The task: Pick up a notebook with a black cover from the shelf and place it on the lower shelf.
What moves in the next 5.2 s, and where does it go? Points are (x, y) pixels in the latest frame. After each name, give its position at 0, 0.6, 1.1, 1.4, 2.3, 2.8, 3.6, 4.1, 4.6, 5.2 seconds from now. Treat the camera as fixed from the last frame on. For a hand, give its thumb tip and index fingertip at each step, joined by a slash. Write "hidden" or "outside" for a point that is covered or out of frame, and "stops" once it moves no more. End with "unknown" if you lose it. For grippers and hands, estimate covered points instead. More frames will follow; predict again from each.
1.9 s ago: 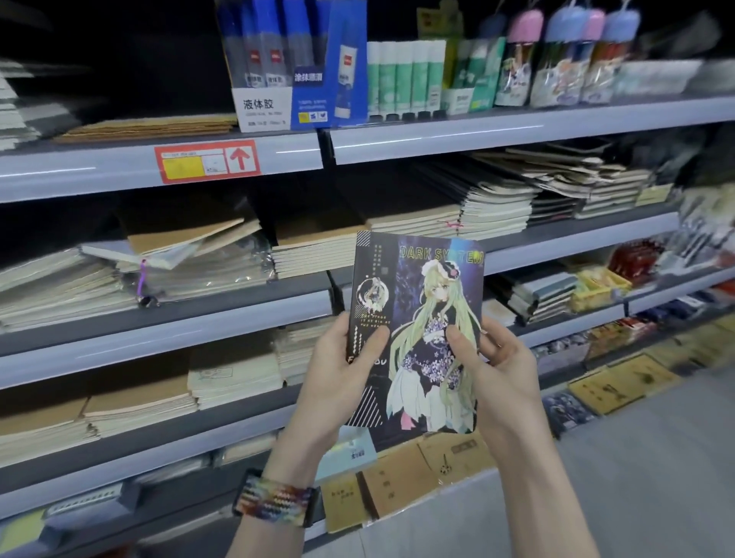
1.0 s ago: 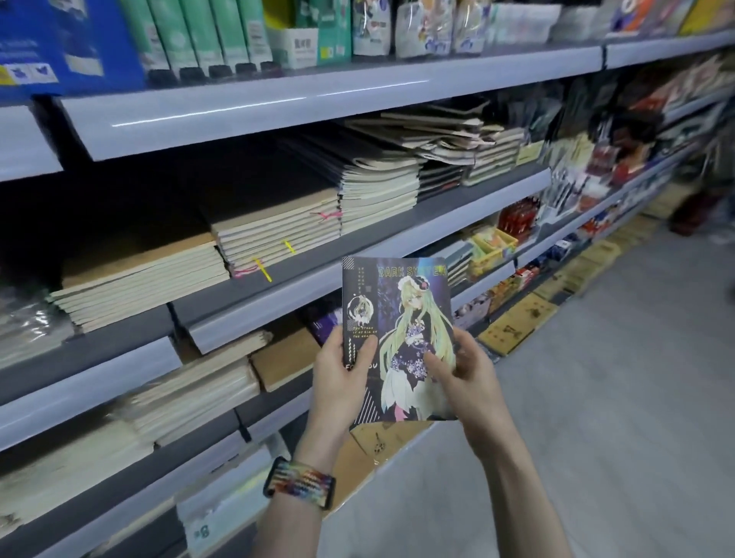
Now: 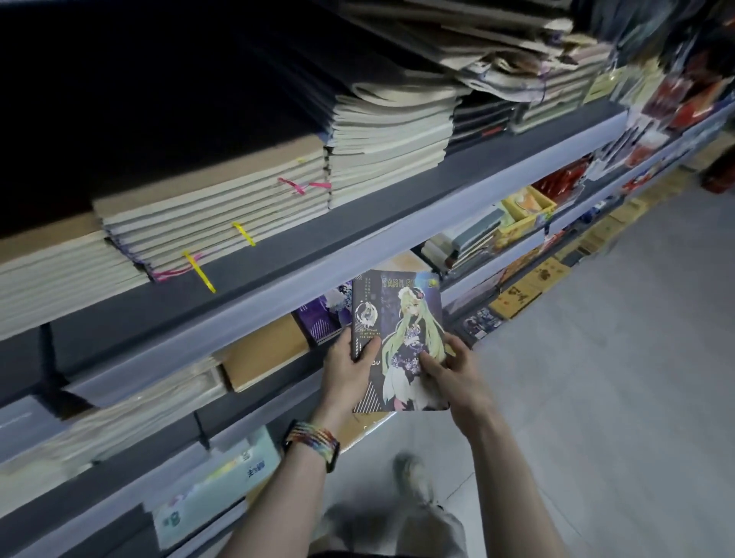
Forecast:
black notebook with anime girl cover: (399, 342) (355, 307) (342, 305) (346, 302) (339, 310) stops
left hand: (381, 335)/(377, 326) (327, 309)/(305, 309) (315, 309)/(308, 303) (317, 298)/(310, 300) (332, 345)/(312, 326) (325, 336)/(306, 333) (320, 351)/(305, 350) (325, 347)/(309, 346) stops
right hand: (420, 349)/(427, 337) (375, 282)/(379, 270) (361, 286)/(359, 284) (368, 277)/(365, 277) (371, 304)/(364, 284) (383, 308)/(367, 285) (381, 305)/(373, 296) (383, 305)/(373, 297) (387, 309)/(375, 294) (386, 314)/(374, 296)

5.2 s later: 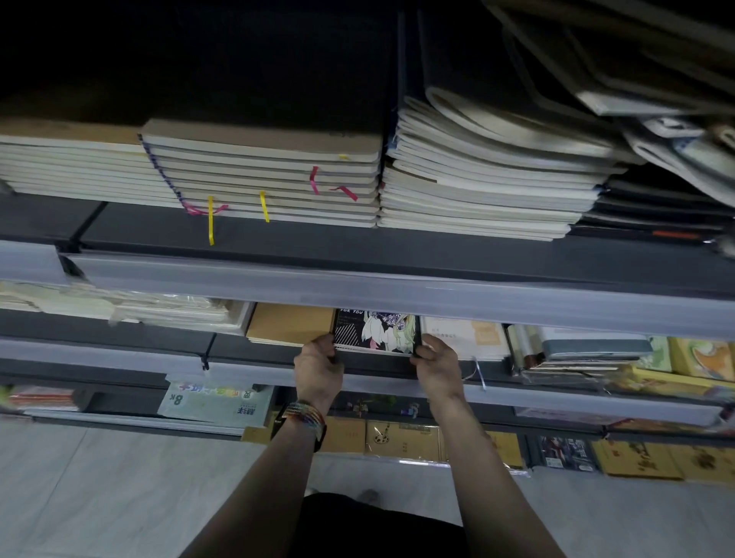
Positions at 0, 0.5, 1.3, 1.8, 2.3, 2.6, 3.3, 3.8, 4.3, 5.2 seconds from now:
left hand: (336, 361)/(329, 349) (335, 361)/(332, 349) (340, 362)/(327, 355) (341, 357)/(335, 343) (335, 357)/(333, 348) (337, 358)/(327, 349) (335, 358)/(328, 354) (338, 354)/(329, 355) (339, 346)/(332, 347) (342, 359)/(327, 359)
right hand: (419, 367)/(422, 340) (423, 372)/(423, 346) (422, 373)/(418, 339) (420, 367)/(418, 338) (420, 364)/(419, 337) (415, 366)/(421, 339) (405, 358)/(413, 337) (400, 357)/(417, 339) (402, 355)/(414, 339) (414, 365)/(420, 338)

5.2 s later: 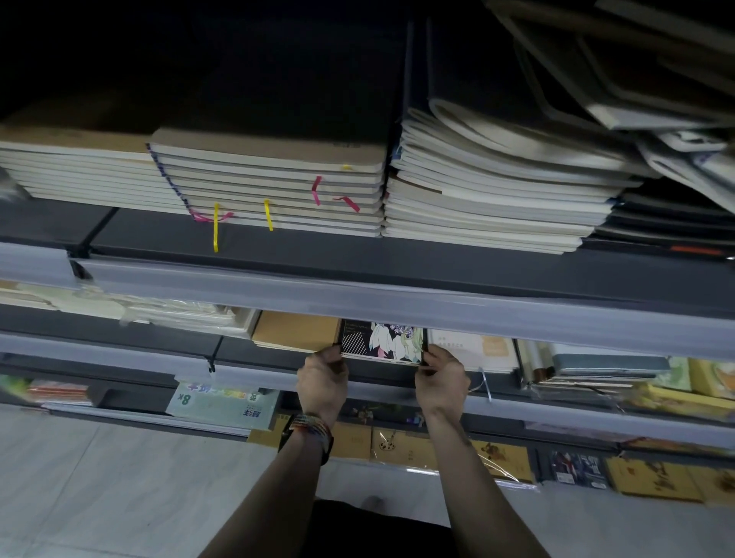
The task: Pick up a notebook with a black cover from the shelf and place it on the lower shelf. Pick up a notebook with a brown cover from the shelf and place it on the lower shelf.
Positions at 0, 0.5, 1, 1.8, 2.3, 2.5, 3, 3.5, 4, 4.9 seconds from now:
left hand: (347, 365)/(332, 365) (335, 345)/(332, 335) (323, 330)/(328, 315) (303, 457)/(312, 407) outside/(223, 471) (32, 548)/(79, 444) outside outside outside outside
right hand: (420, 374)/(426, 347) (417, 369)/(424, 351) (401, 377)/(415, 358) (513, 552)/(527, 511) outside outside/(516, 557) (90, 431)/(115, 367) outside outside outside

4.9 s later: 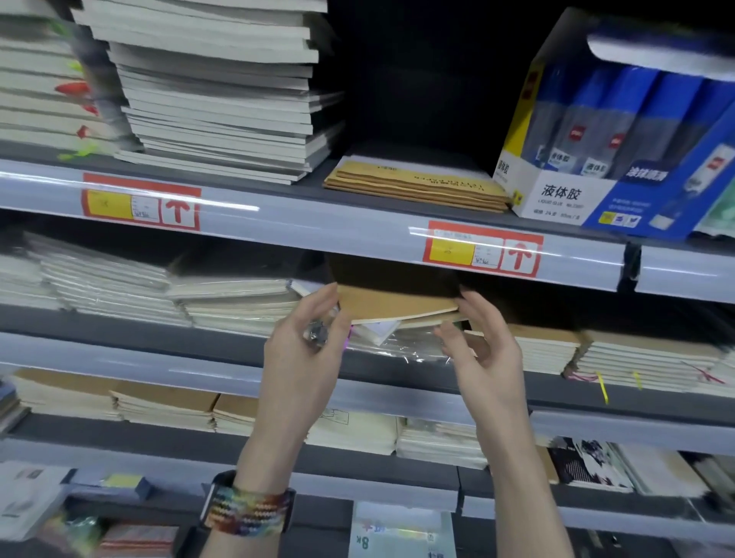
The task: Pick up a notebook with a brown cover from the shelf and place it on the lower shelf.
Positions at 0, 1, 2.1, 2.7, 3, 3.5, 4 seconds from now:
brown kraft-cover notebook: (396, 292) (388, 333) (386, 373) (396, 416) (411, 429) (586, 479) outside
left hand: (349, 310)/(340, 281) (311, 369)/(307, 342) (353, 402)/(350, 387) (350, 413)/(367, 412) (376, 432)/(383, 427) (578, 488)/(576, 474) outside
right hand: (447, 319)/(464, 285) (470, 394)/(472, 383) (405, 427)/(409, 406) (436, 433)/(429, 420) (456, 446)/(448, 427) (670, 514)/(655, 486) outside

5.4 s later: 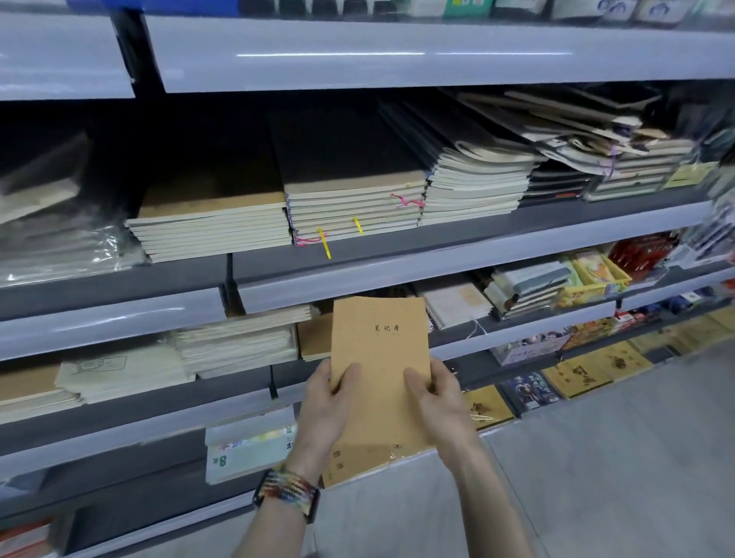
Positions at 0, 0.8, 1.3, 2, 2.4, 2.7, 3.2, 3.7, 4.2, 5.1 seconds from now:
brown kraft-cover notebook: (380, 370) (340, 352) (349, 338) (335, 334) stops
left hand: (355, 360)/(355, 358) (323, 339)/(316, 336) (319, 345)/(315, 340) (320, 362)/(300, 346) (311, 370)/(299, 354) (313, 375)/(311, 357) (310, 367)/(312, 355) (310, 372)/(302, 361) (310, 373)/(300, 359) (303, 380)/(308, 361)
right hand: (411, 368)/(406, 359) (370, 368)/(374, 347) (374, 338)/(379, 319) (357, 330)/(354, 316) (364, 339)/(357, 324) (363, 355)/(360, 328) (361, 357)/(363, 330) (354, 349)/(362, 327) (358, 345)/(365, 326) (373, 362)/(374, 336)

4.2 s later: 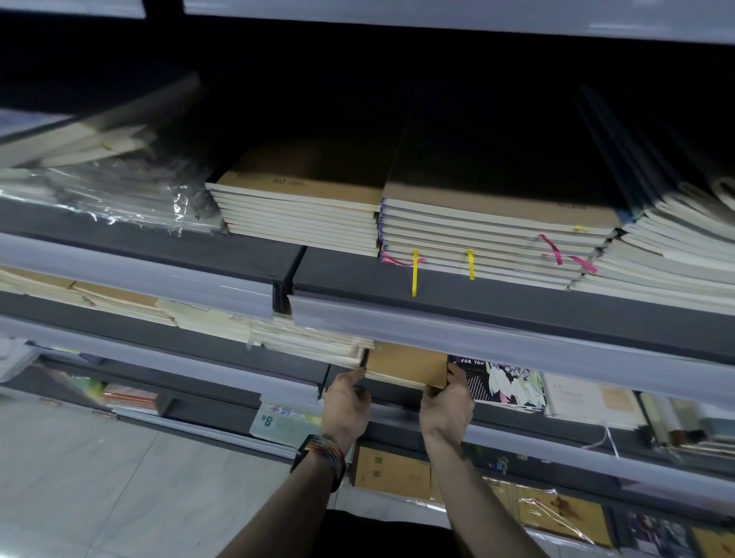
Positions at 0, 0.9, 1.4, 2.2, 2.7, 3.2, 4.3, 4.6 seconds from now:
left hand: (363, 393)/(361, 371) (354, 396)/(368, 377) (359, 388)/(365, 370) (360, 391)/(367, 371) (358, 389)/(364, 375) (395, 395)/(402, 369) (457, 408)/(457, 386) (458, 411)/(455, 383)
right hand: (429, 388)/(446, 368) (438, 416)/(453, 384) (440, 408)/(454, 382) (437, 402)/(452, 371) (444, 402)/(452, 374) (525, 426)/(529, 403) (557, 379)/(546, 383) (554, 387)/(543, 386)

